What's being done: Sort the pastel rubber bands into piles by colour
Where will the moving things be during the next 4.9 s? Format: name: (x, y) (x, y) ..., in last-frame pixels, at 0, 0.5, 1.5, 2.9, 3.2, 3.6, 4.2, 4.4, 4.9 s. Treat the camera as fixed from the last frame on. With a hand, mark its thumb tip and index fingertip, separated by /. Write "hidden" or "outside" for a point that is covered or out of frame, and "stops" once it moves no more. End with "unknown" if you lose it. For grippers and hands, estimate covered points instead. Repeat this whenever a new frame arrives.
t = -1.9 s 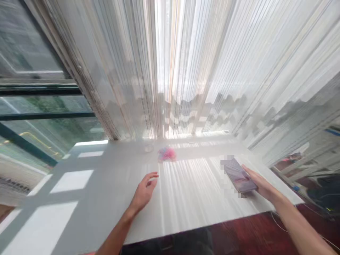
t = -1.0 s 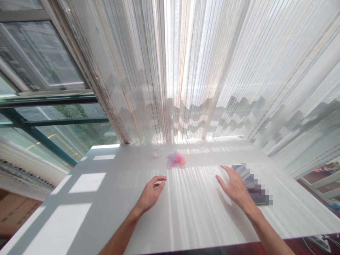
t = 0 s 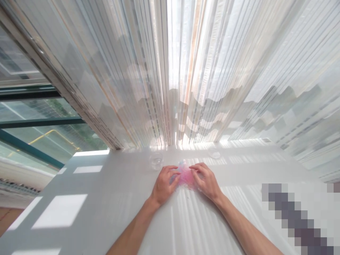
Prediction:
left hand: (178, 176)/(180, 174) (175, 172)/(177, 172) (174, 185)/(183, 171) (180, 176)/(181, 175) (180, 177)/(181, 177) (183, 179)/(184, 179) (182, 178)/(183, 180) (179, 177)/(180, 178) (184, 192)/(185, 185)
right hand: (193, 169)/(189, 169) (193, 169)/(190, 167) (192, 185)/(190, 174) (196, 182)/(193, 183) (196, 184)/(193, 184) (193, 185)/(192, 181) (193, 183)/(193, 184) (193, 183)/(193, 184) (191, 191)/(189, 191)

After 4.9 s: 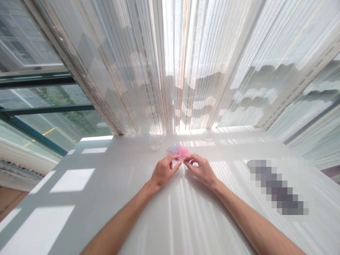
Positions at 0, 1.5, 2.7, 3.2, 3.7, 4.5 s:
purple rubber band: (182, 161) (178, 176) (178, 176) (178, 177) (168, 179) (154, 184)
left hand: (179, 163)/(180, 159) (175, 179)/(177, 180) (174, 180)/(176, 181) (174, 180)/(177, 182) (163, 181)/(165, 185) (151, 187)/(150, 187)
right hand: (185, 162)/(183, 162) (183, 181)/(182, 180) (184, 180)/(184, 182) (184, 180)/(183, 183) (188, 172)/(187, 176) (187, 171)/(187, 176)

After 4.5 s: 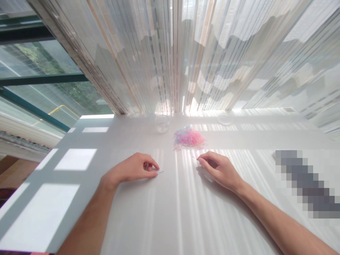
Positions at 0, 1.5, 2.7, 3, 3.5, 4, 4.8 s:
left hand: (158, 174)/(157, 173) (178, 137)/(179, 137) (205, 153)/(204, 154) (203, 153)/(200, 155) (197, 147)/(193, 149) (150, 175)/(146, 177) (147, 176)/(151, 173)
right hand: (200, 160)/(199, 164) (204, 154)/(201, 158) (206, 156)/(206, 156) (208, 155)/(209, 158) (207, 154)/(207, 157) (196, 167)/(198, 168) (194, 166)/(193, 166)

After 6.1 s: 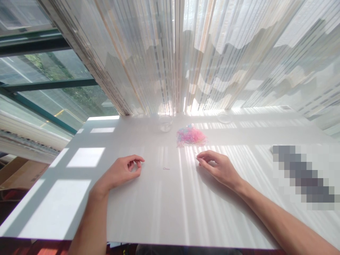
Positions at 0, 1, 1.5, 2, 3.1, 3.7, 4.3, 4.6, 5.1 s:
light blue rubber band: hidden hidden (186, 177) (143, 168) (146, 168) (148, 167) (148, 168) hidden hidden
left hand: (139, 170)/(143, 164) (176, 175)/(177, 170) (179, 179)/(180, 179) (139, 170)/(141, 170) (143, 171)/(144, 169) (145, 170)/(147, 168) (145, 170)/(147, 167) (144, 169)/(145, 164) (158, 148)/(158, 150)
right hand: (200, 159)/(198, 159) (194, 170)/(192, 171) (191, 180)/(190, 181) (194, 169)/(192, 171) (194, 168)/(193, 171) (194, 169)/(193, 171) (194, 168)/(192, 170) (195, 168)/(193, 170) (206, 156)/(203, 158)

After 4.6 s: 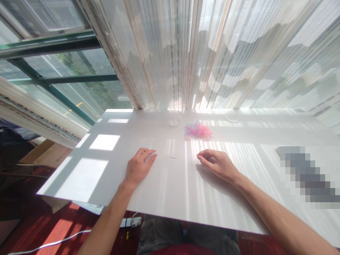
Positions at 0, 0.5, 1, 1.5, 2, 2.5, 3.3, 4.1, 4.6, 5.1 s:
left hand: (154, 155)/(155, 152) (168, 137)/(167, 139) (176, 138)/(176, 139) (196, 134)/(201, 127) (197, 124)/(198, 125) (205, 133)/(208, 129) (201, 126)/(202, 127) (197, 130)/(200, 129) (205, 136)/(209, 128) (201, 125)/(204, 127)
right hand: (200, 157)/(198, 160) (211, 148)/(208, 150) (213, 145)/(210, 146) (221, 139)/(217, 141) (218, 141)/(215, 142) stops

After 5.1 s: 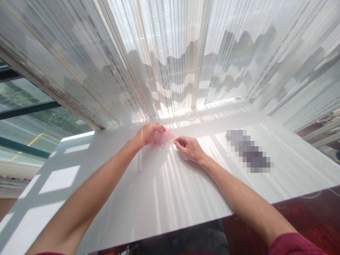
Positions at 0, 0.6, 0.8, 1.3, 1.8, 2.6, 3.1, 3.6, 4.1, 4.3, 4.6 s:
small clump of pastel rubber bands: hidden (158, 131) (157, 132) (157, 145) (161, 196) (164, 205) (165, 206) (162, 206) (159, 200) stops
left hand: (160, 132)/(164, 133) (160, 131)/(162, 132) (160, 131)/(162, 132) (159, 148)/(161, 147) (162, 195)/(164, 196) (169, 213)/(172, 199) (169, 207)/(173, 198) (170, 211)/(171, 196) (165, 203)/(163, 189) (163, 203)/(161, 189) (156, 206)/(156, 194)
right hand: (175, 143)/(174, 145) (175, 144)/(173, 146) (175, 144)/(173, 145) (175, 144)/(174, 145) (174, 145)/(174, 146) (171, 151)/(166, 146) (170, 150)/(165, 147) (164, 155)/(160, 153) (168, 169)/(166, 169) (171, 192)/(167, 190) (172, 192)/(168, 193)

